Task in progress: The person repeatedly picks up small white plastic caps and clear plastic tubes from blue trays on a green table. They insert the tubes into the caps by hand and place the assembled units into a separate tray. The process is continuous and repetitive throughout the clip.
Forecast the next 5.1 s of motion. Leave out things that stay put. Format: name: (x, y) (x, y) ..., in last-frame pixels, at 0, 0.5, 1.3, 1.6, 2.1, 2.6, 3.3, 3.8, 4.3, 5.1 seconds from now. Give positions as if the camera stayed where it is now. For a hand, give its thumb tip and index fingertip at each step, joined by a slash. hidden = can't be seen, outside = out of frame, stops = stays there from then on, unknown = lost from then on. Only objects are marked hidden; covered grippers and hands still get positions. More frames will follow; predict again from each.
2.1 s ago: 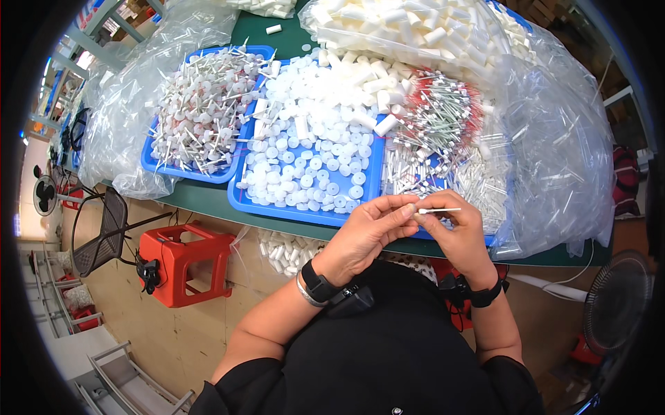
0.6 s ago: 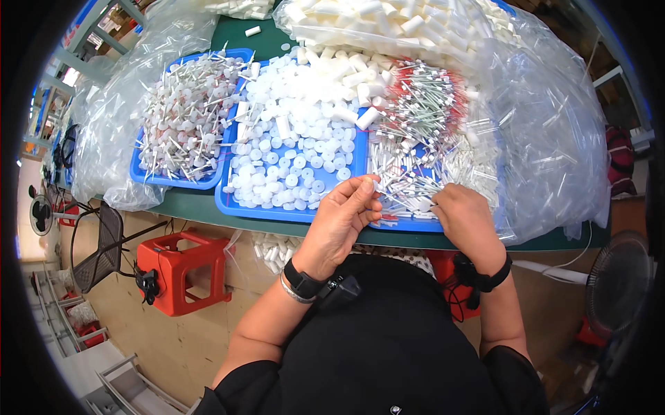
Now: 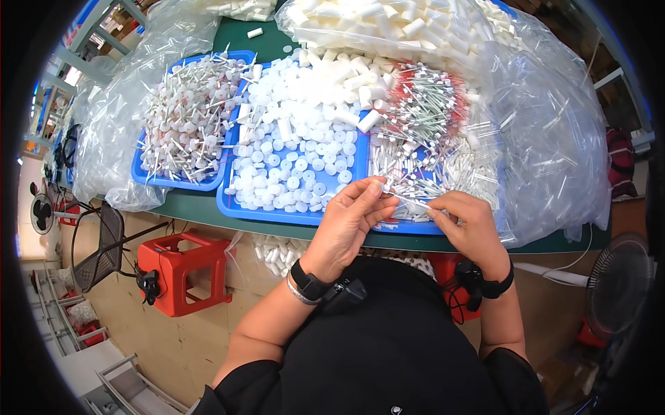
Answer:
white plastic cap: (379, 186) (376, 185) (322, 146) hidden hidden hidden hidden hidden hidden hidden
thin white stem with red wire: (396, 195) (394, 194) (337, 150) hidden hidden hidden hidden hidden hidden hidden
clear plastic tube: (426, 206) (421, 203) (346, 153) hidden hidden hidden hidden hidden hidden hidden
white plastic cap: hidden hidden hidden hidden hidden (357, 178) (376, 188) (379, 188) (381, 192) (397, 203)
thin white stem with red wire: hidden hidden hidden hidden hidden (418, 193) (412, 203) (412, 203) (406, 206) (407, 205)
left hand: (373, 183)/(383, 181) (369, 184)/(380, 182) (318, 150)/(329, 143) (240, 129)/(247, 118) (342, 198)/(340, 185) (352, 179)/(361, 171) (365, 185)/(381, 183) (370, 187)/(383, 185) (371, 189)/(385, 188) (388, 203)/(400, 201)
right hand: (432, 212)/(434, 207) (434, 212)/(433, 207) (434, 195)/(422, 192) (437, 195)/(437, 185) (410, 198)/(411, 195) (423, 197)/(425, 193) (422, 206)/(424, 202) (418, 212)/(419, 207) (413, 212)/(417, 206) (409, 218)/(410, 216)

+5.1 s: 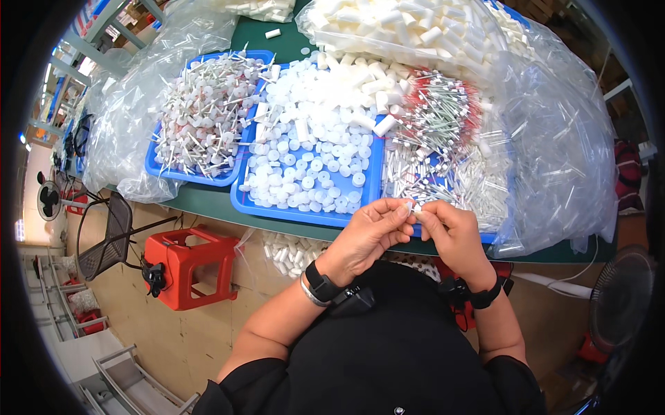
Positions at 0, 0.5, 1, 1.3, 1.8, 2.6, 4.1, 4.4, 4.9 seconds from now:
white plastic cap: (409, 206) (411, 207) (388, 190) (394, 190) (385, 186) (401, 194) hidden hidden hidden
thin white stem with red wire: (419, 209) (418, 209) (402, 198) (406, 197) (401, 198) (417, 204) hidden hidden hidden
left hand: (400, 206)/(412, 205) (402, 204)/(412, 206) (383, 188)/(393, 188) (386, 187)/(398, 184) (377, 183)/(390, 186) (392, 191)/(402, 189) (353, 197)/(353, 180) (355, 190)/(354, 174) (392, 203)/(395, 186)
right hand: (420, 222)/(422, 220) (421, 217)/(420, 213) (448, 215)/(451, 215) (451, 214)/(454, 219) (451, 210)/(450, 210) (436, 216)/(440, 210) (428, 209)/(432, 207) (427, 206)/(430, 205) (435, 211)/(436, 206)

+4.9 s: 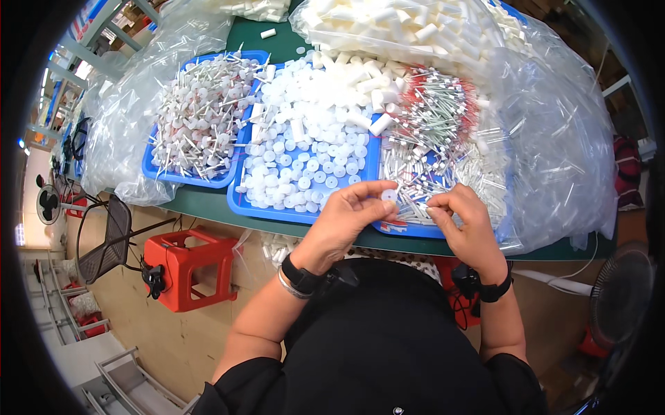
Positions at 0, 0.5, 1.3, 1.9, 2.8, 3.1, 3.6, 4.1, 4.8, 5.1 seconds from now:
white plastic cap: (390, 196) (394, 193) (399, 200) (411, 208) (395, 194) (393, 189) (395, 193) (412, 209) hidden hidden
thin white stem with red wire: (425, 206) (427, 212) (419, 213) (419, 212) (408, 202) (407, 199) (412, 203) (425, 209) hidden hidden
left hand: (388, 203)/(391, 185) (388, 194)/(401, 190) (393, 197)/(409, 199) (405, 210)/(419, 208) (387, 192)/(399, 190) (384, 190)/(395, 185) (388, 192)/(398, 187) (398, 208)/(403, 196) (349, 202)/(350, 184) (350, 202)/(351, 190)
right hand: (432, 210)/(434, 205) (432, 216)/(435, 216) (430, 218)/(433, 216) (422, 216)/(420, 219) (442, 218)/(445, 216) (440, 212)/(440, 205) (434, 214)/(435, 206) (429, 216)/(421, 198) (460, 194)/(460, 185) (447, 195)/(449, 193)

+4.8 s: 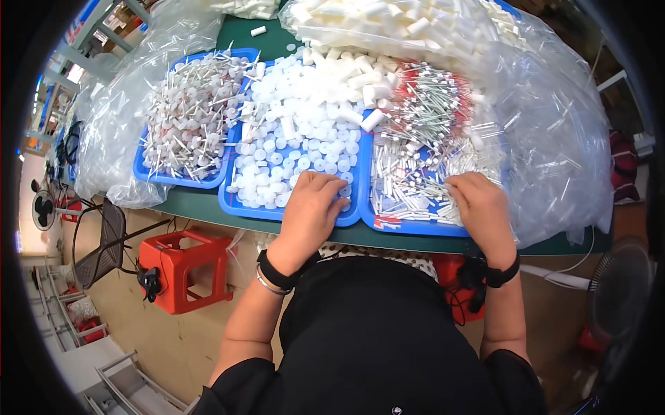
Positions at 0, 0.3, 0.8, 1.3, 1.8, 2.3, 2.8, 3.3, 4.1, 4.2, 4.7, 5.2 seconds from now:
white plastic cap: hidden hidden (364, 192) (386, 192) (388, 196) (400, 203) (373, 183) (381, 186) (380, 188) (380, 188) (400, 203) (395, 206)
thin white stem with red wire: hidden hidden hidden (422, 200) (418, 207) (409, 207) (390, 187) (399, 198) (400, 195) (399, 196) (411, 208) (406, 209)
left hand: (341, 200)/(342, 182) (342, 200)/(343, 187) (370, 196)/(367, 183) (377, 187)/(389, 181) (380, 194)/(390, 185) (394, 205)/(407, 198) (368, 182)/(378, 177) (373, 186)/(383, 181) (374, 189)/(381, 180) (373, 189)/(380, 180) (394, 204)/(402, 191) (391, 209)/(399, 198)
right hand: (455, 190)/(454, 181) (442, 191)/(443, 189) (434, 188)/(434, 187) (434, 205)/(437, 202) (432, 209)/(436, 207) (418, 213)/(420, 206) (436, 201)/(436, 196) (425, 211)/(426, 209) (427, 207)/(429, 201) (427, 207)/(429, 202) (419, 210)/(416, 208) (409, 219)/(408, 192)

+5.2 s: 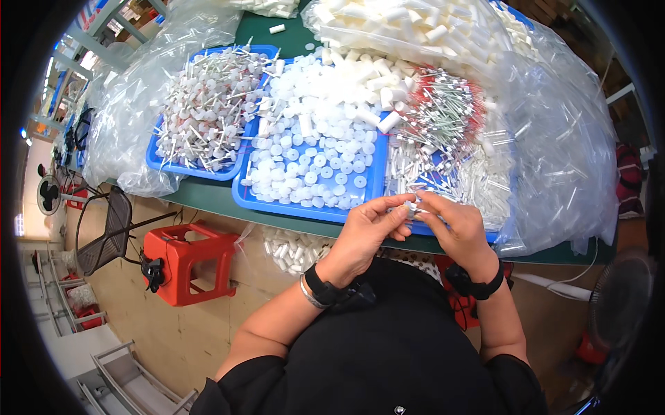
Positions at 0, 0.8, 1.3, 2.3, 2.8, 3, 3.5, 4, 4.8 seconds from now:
white plastic cap: hidden hidden hidden (404, 195) (405, 194) (408, 195) (419, 205) (386, 182) (392, 186)
thin white stem with red wire: hidden hidden (436, 195) (431, 197) (428, 200) (428, 202) (424, 208) (401, 190) (407, 196)
left hand: (405, 209)/(413, 199) (358, 198)/(360, 180) (362, 188)/(362, 176) (395, 189)/(406, 186) (396, 190)/(404, 186) (399, 191)/(406, 187) (411, 206)/(423, 200) (378, 179)/(386, 175) (386, 183)/(393, 181)
right hand: (421, 220)/(422, 194) (451, 197)/(450, 188) (442, 199)/(443, 194) (441, 201)/(443, 197) (442, 206)/(440, 199) (443, 209)/(440, 200) (424, 214)/(423, 214) (447, 210)/(447, 205) (438, 199)/(438, 196)

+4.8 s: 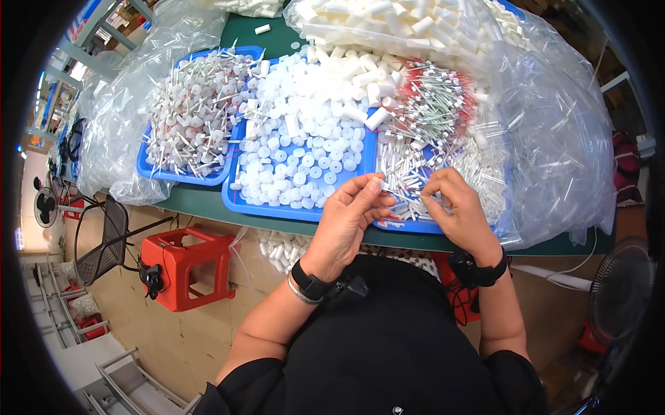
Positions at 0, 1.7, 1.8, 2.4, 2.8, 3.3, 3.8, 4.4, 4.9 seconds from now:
white plastic cap: hidden hidden hidden hidden (385, 194) (397, 200) stops
thin white stem with red wire: hidden hidden hidden hidden (451, 188) (439, 196) (424, 210) (428, 207) (410, 204)
left hand: (373, 181)/(381, 179) (253, 121)/(264, 115) (278, 133)/(283, 125) (343, 188)/(345, 174) (374, 186)/(388, 180) (381, 188)/(402, 194) (387, 195)/(400, 191) (388, 196)/(400, 191) (393, 200)/(404, 196)
right hand: (428, 195)/(428, 192) (459, 183)/(456, 172) (460, 182)/(457, 172) (440, 190)/(441, 187) (450, 193)/(445, 184) (436, 200)/(433, 189) (426, 214)/(427, 205) (423, 209)/(426, 205) (415, 212)/(418, 207)

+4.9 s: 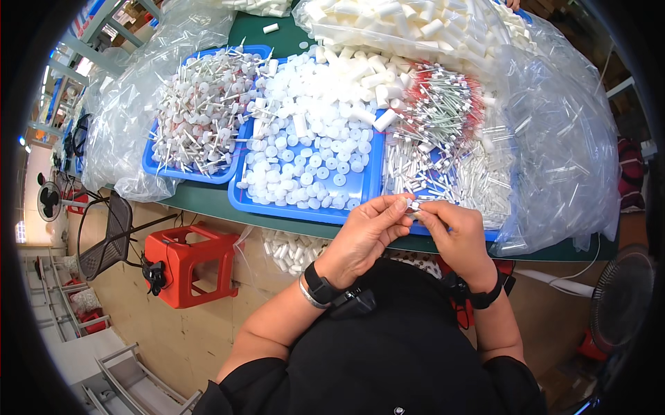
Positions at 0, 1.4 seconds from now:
white plastic cap: (408, 203) (398, 188)
left hand: (400, 202)/(411, 198) (388, 186)/(400, 181)
right hand: (422, 215)/(424, 210) (445, 218)/(449, 213)

